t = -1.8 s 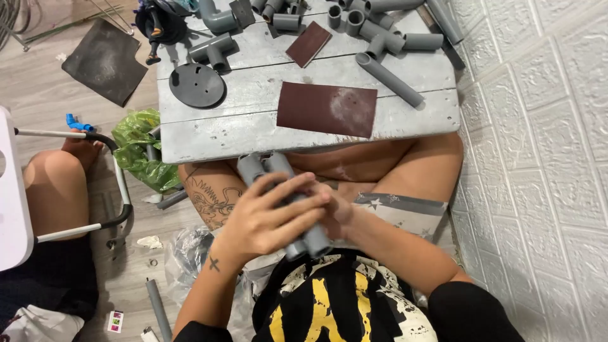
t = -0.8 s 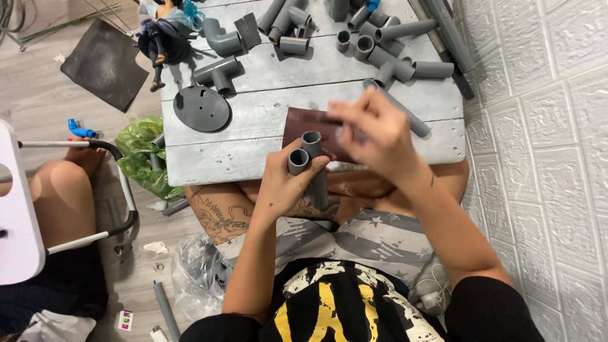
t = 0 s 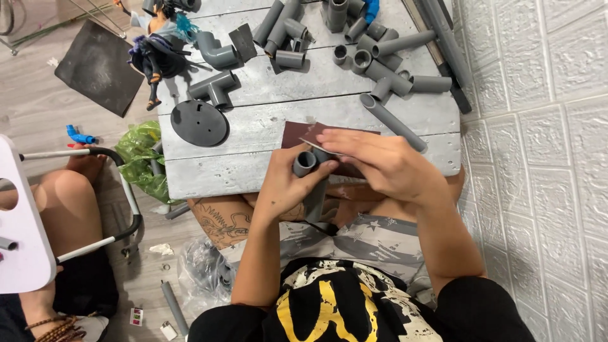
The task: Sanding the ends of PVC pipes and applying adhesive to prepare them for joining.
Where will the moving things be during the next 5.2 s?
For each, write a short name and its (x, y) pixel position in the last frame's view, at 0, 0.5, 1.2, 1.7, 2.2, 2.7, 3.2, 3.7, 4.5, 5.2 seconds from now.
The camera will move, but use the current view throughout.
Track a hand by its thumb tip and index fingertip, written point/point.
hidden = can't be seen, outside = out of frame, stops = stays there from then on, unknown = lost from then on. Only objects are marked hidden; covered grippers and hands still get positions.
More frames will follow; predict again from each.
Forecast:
small folded maroon sandpaper: (325, 143) (320, 140) (319, 135) (318, 133) (319, 133) (314, 134) (315, 132) (321, 134) (323, 140) (331, 155)
right hand: (342, 155)/(323, 148) (341, 156)/(321, 148) (345, 164)/(324, 152) (341, 155)/(320, 143) (339, 160)/(318, 146) (339, 156)/(315, 143) (337, 148)/(316, 134) (337, 155)/(321, 139) (339, 159)/(323, 147) (362, 151)/(339, 143)

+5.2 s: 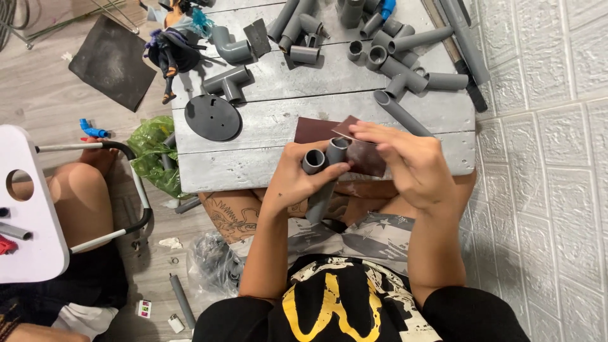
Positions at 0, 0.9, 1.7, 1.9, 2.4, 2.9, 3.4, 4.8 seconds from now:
gray PVC pipe handles linked by a chain: (322, 181) (328, 193) (326, 192) (328, 191) (326, 191) (331, 191) (322, 186) (306, 217)
small folded maroon sandpaper: (357, 144) (327, 154) (342, 155) (338, 151) (335, 154) (336, 150) (340, 144) (302, 181)
left hand: (349, 165)/(334, 172) (363, 177)/(339, 177) (362, 183)/(338, 187) (360, 181)/(336, 187) (359, 180)/(335, 184) (361, 185)/(349, 181) (347, 177)/(330, 181) (334, 214)/(325, 202)
right hand: (381, 144)/(357, 136) (355, 176)/(327, 164) (365, 171)/(338, 155) (366, 166)/(338, 152) (370, 177)/(336, 162) (361, 168)/(332, 153) (360, 160)/(336, 144) (327, 197)/(303, 179)

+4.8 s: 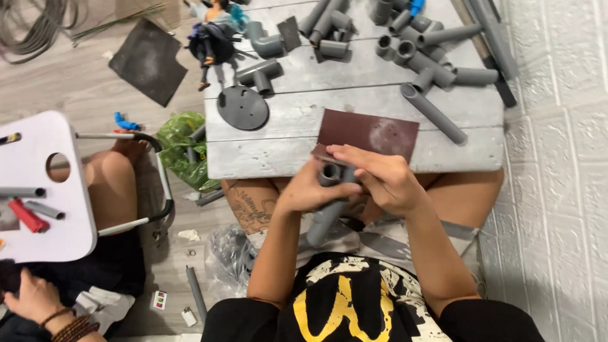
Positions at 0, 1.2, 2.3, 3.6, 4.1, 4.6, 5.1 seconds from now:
gray PVC pipe handles linked by a chain: (331, 199) (326, 215) (283, 242) (314, 203) (305, 193) (297, 197) (298, 198)
small folded maroon sandpaper: (333, 157) (337, 195) (358, 207) (367, 168) (374, 164) (352, 166) (348, 160)
short gray PVC pipe: hidden hidden (338, 219) (349, 172) (348, 164) (339, 165) (341, 169)
left hand: (359, 197)/(350, 187) (328, 230)/(311, 221) (210, 241)/(206, 241) (355, 181)/(351, 161) (348, 170)/(346, 153) (344, 170)/(337, 155) (344, 173)/(338, 158)
right hand: (357, 172)/(333, 155) (342, 204)/(334, 188) (356, 224)/(359, 205) (368, 186)/(360, 163) (381, 177)/(375, 152) (355, 184)/(350, 161) (355, 177)/(347, 159)

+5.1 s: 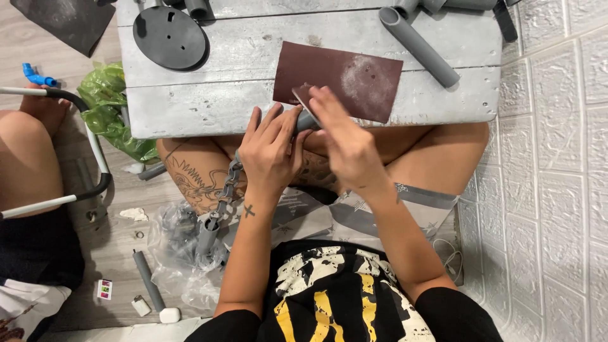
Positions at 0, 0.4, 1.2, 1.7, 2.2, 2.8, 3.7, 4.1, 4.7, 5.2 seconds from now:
gray PVC pipe handles linked by a chain: (247, 160) (240, 161) (277, 193) (284, 205) (277, 202) (270, 199) (265, 192) (258, 170) (258, 163) (251, 165)
small folded maroon sandpaper: (310, 103) (387, 67) (387, 84) (387, 84) (387, 84) (387, 84) (387, 84) (387, 84) (385, 93) (370, 76)
large maroon sandpaper sheet: (337, 82) (337, 82) (337, 82) (337, 82) (337, 82) (337, 82) (337, 82) (337, 82) (331, 85) (322, 84)
short gray PVC pipe: (303, 121) (306, 135) (328, 159) (350, 173) (403, 143) (340, 160) (325, 164) (317, 135) (313, 129) (305, 129)
left hand: (307, 126)/(299, 105) (305, 143)/(303, 122) (322, 178)/(305, 160) (327, 193)/(316, 189) (306, 186)/(289, 191) (299, 191)/(295, 182) (304, 187)/(299, 170) (316, 154)/(307, 136) (311, 135)/(298, 122) (305, 139)/(291, 127)
right hand: (321, 129)/(309, 104) (384, 94)/(377, 73) (331, 166)/(316, 155) (344, 160)/(348, 185) (425, 138)/(419, 140) (330, 173)/(328, 152) (314, 179)/(310, 154) (377, 136)/(383, 96) (394, 121)/(384, 107) (386, 98)/(382, 98)

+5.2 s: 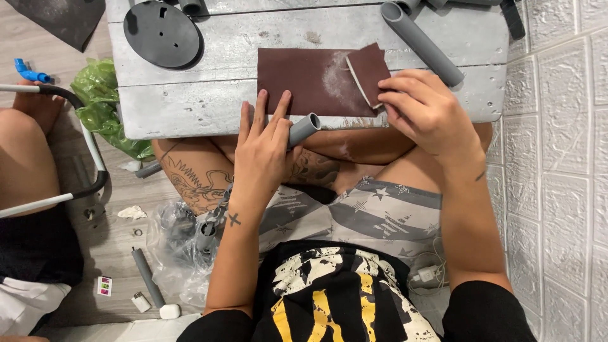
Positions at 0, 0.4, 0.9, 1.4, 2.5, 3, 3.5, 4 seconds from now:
small folded maroon sandpaper: (370, 75) (349, 79) (308, 118) (302, 118) (287, 106) (286, 103) stops
left hand: (302, 139)/(288, 127) (313, 134)/(291, 126) (313, 135)/(291, 126) (312, 133)/(289, 122) (311, 133)/(289, 122) (310, 132)/(289, 121) (309, 131)/(288, 105) (308, 132)/(287, 107)
right hand: (386, 97)/(382, 97) (388, 102)/(386, 100) (332, 142)/(305, 124) (329, 139)/(299, 114) (322, 128)/(287, 103) (321, 125)/(284, 99) stops

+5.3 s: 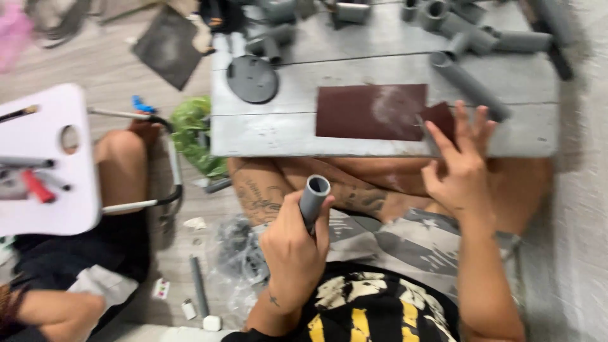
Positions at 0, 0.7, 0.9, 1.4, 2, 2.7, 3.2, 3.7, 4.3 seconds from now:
gray PVC pipe handles linked by a chain: (302, 228) (326, 209) (344, 221) (367, 224) (392, 230) (385, 201) (384, 208) (379, 213) (376, 197)
short gray PVC pipe: (314, 195) (345, 179) (394, 209) (454, 183) (476, 188) (397, 183) (400, 172) (392, 197) (402, 204)
left hand: (329, 202)/(310, 197) (349, 197)/(341, 181) (403, 231)/(392, 190) (266, 233)/(262, 247) (337, 248)/(341, 236) (387, 178)/(387, 161) (376, 167)/(387, 170) (380, 172)/(394, 172) (387, 165)/(392, 161)
right hand: (437, 159)/(428, 122) (351, 228)/(343, 199) (338, 238)/(337, 204) (398, 215)/(398, 195) (413, 219)/(415, 199) (380, 211)/(387, 198) (384, 219)/(385, 203) (388, 228)/(397, 196) (431, 165)/(439, 137)

